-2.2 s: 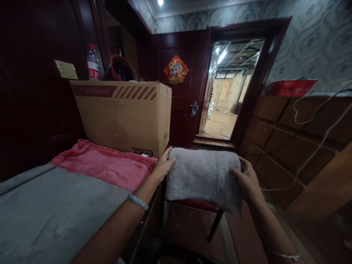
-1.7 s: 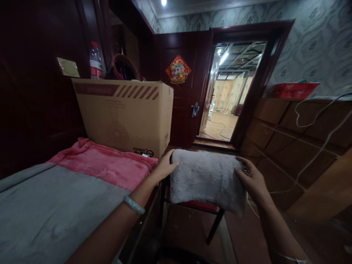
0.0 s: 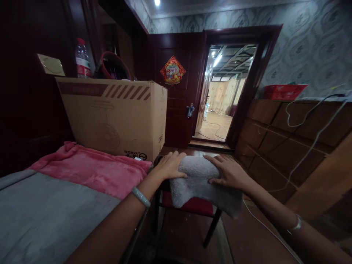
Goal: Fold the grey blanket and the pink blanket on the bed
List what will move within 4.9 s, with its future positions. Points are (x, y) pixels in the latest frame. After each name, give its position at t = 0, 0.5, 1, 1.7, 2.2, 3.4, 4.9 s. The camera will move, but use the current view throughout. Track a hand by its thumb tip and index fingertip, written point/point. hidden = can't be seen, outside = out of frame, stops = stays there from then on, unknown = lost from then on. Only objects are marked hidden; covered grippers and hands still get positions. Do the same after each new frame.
small folded grey blanket: (203, 183) (200, 181) (189, 180) stops
left hand: (186, 177)/(187, 158) (178, 182)/(182, 157) outside unknown

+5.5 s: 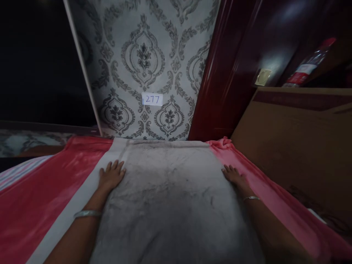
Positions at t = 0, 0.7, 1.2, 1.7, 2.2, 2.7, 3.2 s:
left hand: (123, 169)/(122, 162) (107, 198)/(110, 185) (109, 195)/(110, 183) (111, 198)/(112, 186) (112, 212)/(115, 196) (113, 211)/(115, 194) (108, 214)/(111, 197)
right hand: (223, 168)/(224, 165) (123, 206)/(126, 188) (229, 198)/(232, 187) (176, 216)/(176, 195) (169, 233)/(170, 207) (257, 225)/(260, 210) (142, 210)/(142, 189)

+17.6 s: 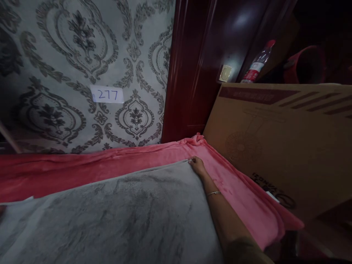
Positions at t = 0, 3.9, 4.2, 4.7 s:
grey blanket with a pale stripe: (115, 220) (129, 220) (124, 228) (124, 228)
right hand: (189, 162)/(189, 161) (182, 155)/(182, 152) (140, 180)/(139, 167) (171, 166)/(173, 159)

